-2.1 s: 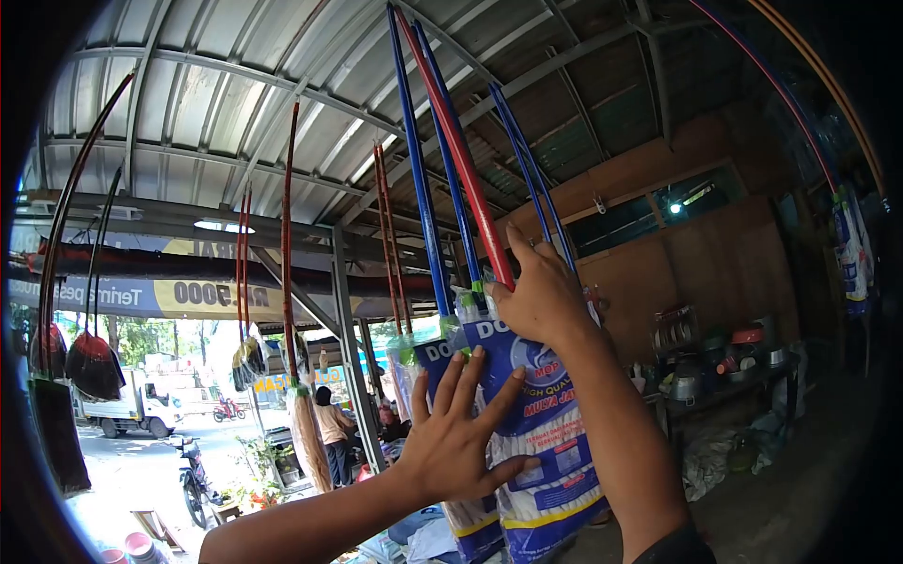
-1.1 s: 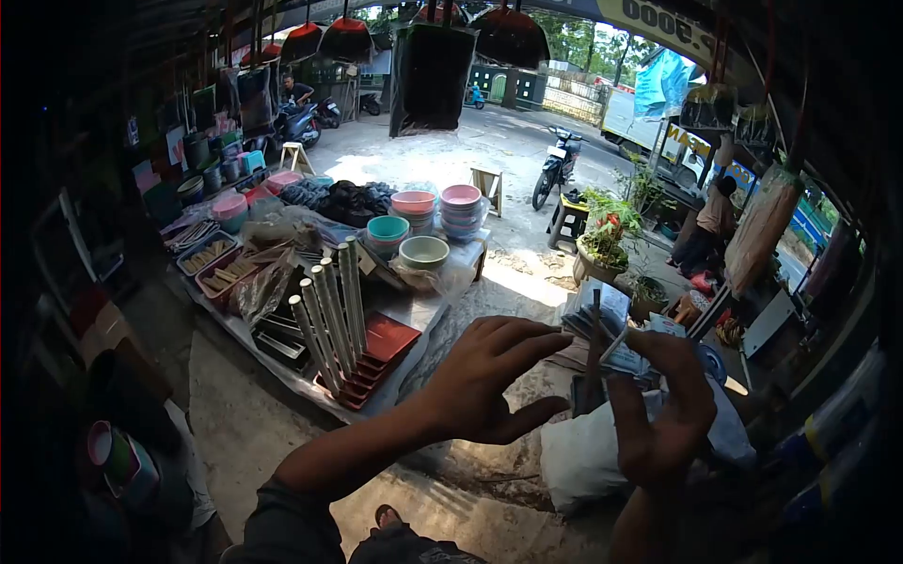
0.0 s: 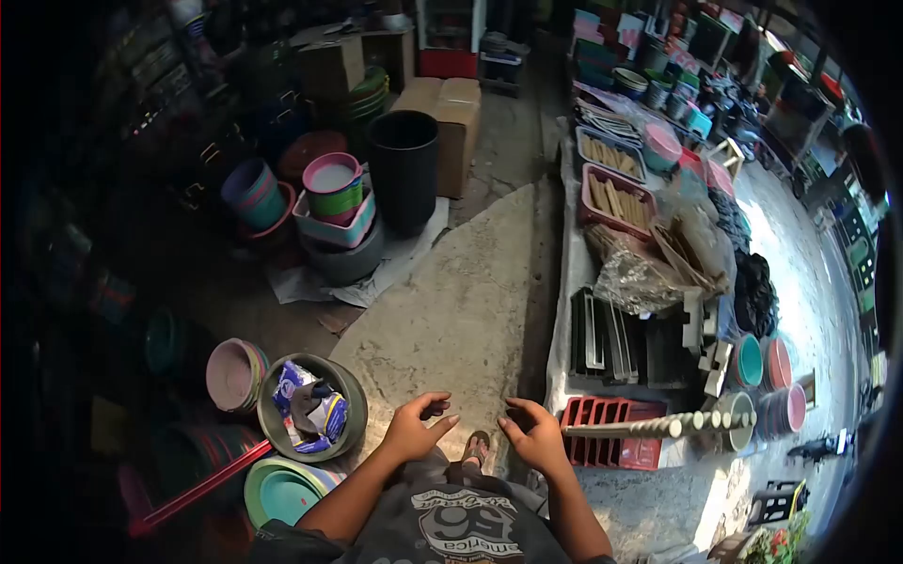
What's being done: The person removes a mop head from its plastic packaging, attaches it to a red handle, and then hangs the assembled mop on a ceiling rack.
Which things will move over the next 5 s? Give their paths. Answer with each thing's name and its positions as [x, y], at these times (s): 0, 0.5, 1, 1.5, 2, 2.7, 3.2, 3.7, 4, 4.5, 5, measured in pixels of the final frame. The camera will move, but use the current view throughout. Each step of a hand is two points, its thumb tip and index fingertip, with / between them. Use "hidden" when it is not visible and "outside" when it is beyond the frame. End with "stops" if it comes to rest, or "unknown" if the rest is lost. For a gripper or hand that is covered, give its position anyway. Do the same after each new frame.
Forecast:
mop head in blue Dolphin packaging: [303, 416] [303, 416] [303, 416] [303, 416] [315, 431] [288, 436] [238, 364] [239, 304] [221, 306] [226, 336] [201, 322]
dark gray cloth: [306, 403] [306, 403] [306, 403] [306, 403] [303, 418] [246, 412] [236, 432] [257, 422] [244, 409] [219, 382] [191, 347]
left hand: [454, 421]/[446, 398] [360, 371]/[350, 368] [290, 316]/[281, 323] [292, 362]/[300, 384] [326, 413]/[341, 424] [292, 413]/[297, 423] [255, 354]/[255, 383] [264, 302]/[261, 329] [286, 284]/[290, 316] [319, 291]/[358, 335] [229, 293]/[238, 359]
right hand: [503, 423]/[509, 404] [410, 343]/[406, 329] [310, 271]/[303, 265] [272, 302]/[262, 310] [303, 402]/[293, 405] [234, 394]/[233, 402] [230, 434]/[237, 437] [245, 399]/[260, 408] [254, 441]/[284, 438] [180, 373]/[201, 393] [204, 286]/[199, 338]

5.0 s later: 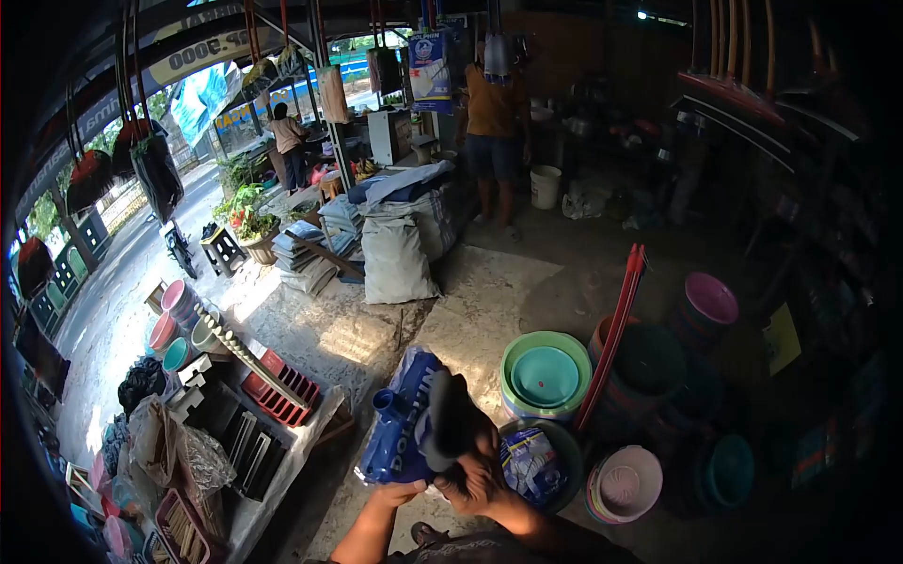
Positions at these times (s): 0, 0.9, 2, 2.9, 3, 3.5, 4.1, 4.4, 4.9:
mop head in blue Dolphin packaging: [402, 423] [467, 439] [477, 418] [505, 482] [509, 470] [504, 491] [519, 482] [528, 489] [544, 454]
dark gray cloth: [451, 420] [564, 452] [501, 475] [527, 445] [541, 443] [524, 445] [536, 464] [537, 472] [548, 461]
left hand: [423, 480]/[414, 424] [435, 463]/[448, 430] [481, 432]/[473, 412] [509, 495]/[508, 469] [506, 494]/[505, 468] [505, 512]/[514, 484] [493, 515]/[501, 490] [507, 510]/[512, 488] [537, 475]/[534, 457]
right hand: [438, 478]/[445, 431] [579, 428]/[565, 429] [521, 484]/[515, 466] [567, 446]/[563, 437] [557, 447]/[557, 441] [559, 440]/[558, 436] [560, 451]/[562, 453] [558, 469]/[566, 463] [579, 439]/[585, 433]

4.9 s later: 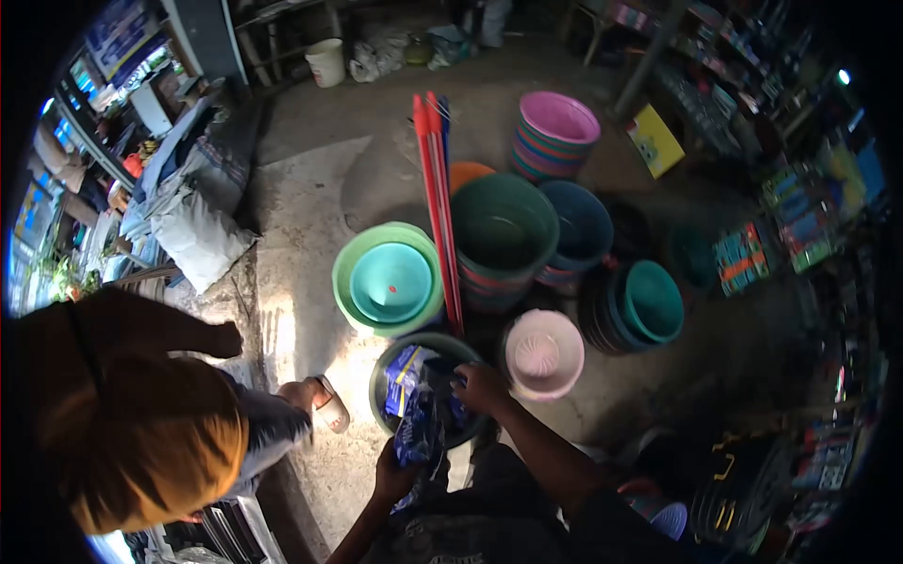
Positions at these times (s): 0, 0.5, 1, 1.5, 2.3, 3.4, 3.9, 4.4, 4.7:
mop head in blue Dolphin packaging: [418, 434] [433, 441] [432, 455] [366, 506] [316, 551] [289, 549] [257, 562] [246, 550] [237, 554]
red mop handle: [440, 211] [443, 192] [442, 185] [546, 213] [427, 414] [426, 443] [427, 471] [449, 468] [456, 476]
dark gray cloth: [443, 378] [437, 399] stops
left hand: [424, 462]/[410, 437] [452, 462]/[433, 451] [456, 471]/[432, 462] [365, 505]/[351, 496] [285, 556]/[286, 549] [313, 551]/[288, 532] [279, 559]/[255, 538] [273, 546]/[265, 523] [266, 547]/[262, 524]
right hand: [452, 385]/[457, 370] [433, 275]/[436, 273] [431, 266]/[434, 262] [561, 232]/[557, 210] [541, 391]/[530, 366] [435, 452]/[405, 432] [430, 474]/[398, 456] [459, 462]/[428, 450] [457, 465]/[438, 453]

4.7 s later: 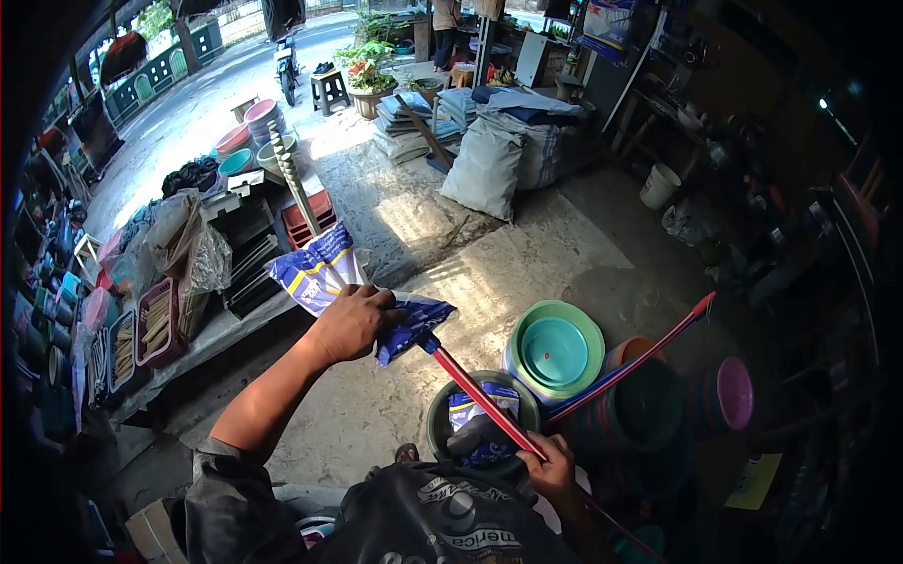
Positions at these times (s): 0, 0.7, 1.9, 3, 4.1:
mop head in blue Dolphin packaging: [353, 296] [364, 271] [367, 278] [408, 305] [421, 299]
red mop handle: [533, 451] [498, 458] [508, 444] [477, 420] [478, 409]
left hand: [382, 325]/[402, 317] [389, 316]/[412, 312] [397, 331]/[423, 319] [415, 313]/[431, 324] [419, 301]/[428, 305]
right hand: [523, 453]/[529, 434] [498, 472]/[498, 450] [500, 443]/[504, 427] [478, 436]/[488, 415] [483, 420]/[483, 404]

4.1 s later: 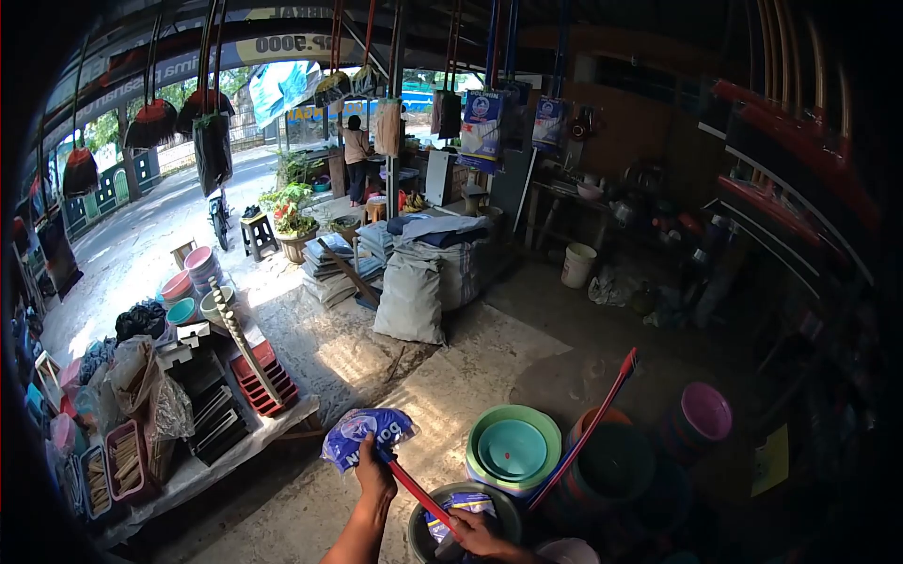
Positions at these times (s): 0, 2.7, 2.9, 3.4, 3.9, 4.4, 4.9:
mop head in blue Dolphin packaging: [367, 434] hidden [375, 420] [240, 275] [223, 190] [245, 100] [249, 91]
red mop handle: [440, 513] [423, 90] [387, 53] [269, 7] outside outside outside
left hand: [365, 436]/[373, 438] [409, 490]/[378, 410] [362, 485]/[338, 399] [225, 298]/[212, 231] [218, 204]/[207, 148] [244, 110]/[237, 63] [244, 95]/[240, 51]
right hand: [447, 520]/[444, 508] [420, 442]/[418, 421] [385, 374]/[392, 350] [276, 185]/[280, 175] [259, 96]/[266, 86] [276, 12]/[272, 25] [266, 2]/[261, 15]

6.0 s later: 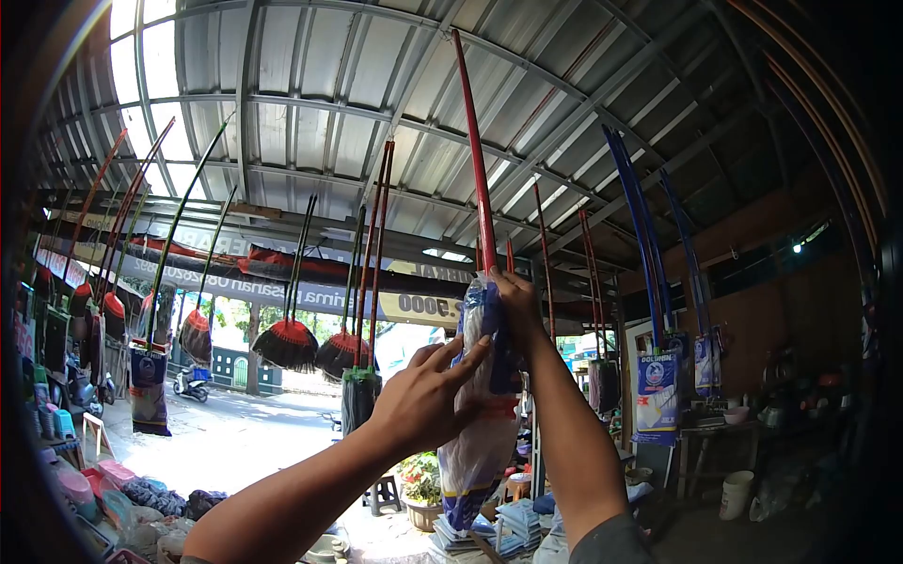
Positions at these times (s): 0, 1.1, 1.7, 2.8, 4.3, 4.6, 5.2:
mop head in blue Dolphin packaging: [480, 395] [466, 380] [469, 400] [486, 401] [485, 400] [481, 424] [453, 476]
red mop handle: [474, 151] [465, 150] [465, 154] [475, 155] [469, 153] [473, 166] [457, 203]
left hand: [483, 410]/[483, 340] [474, 405]/[474, 336] [473, 425]/[475, 359] [483, 429]/[487, 364] unknown
right hand: [494, 268]/[484, 284] [479, 258]/[472, 272] [486, 276]/[475, 286] [499, 276]/[491, 292] [495, 275]/[490, 292] [501, 297]/[494, 312] [471, 364]/[465, 373]

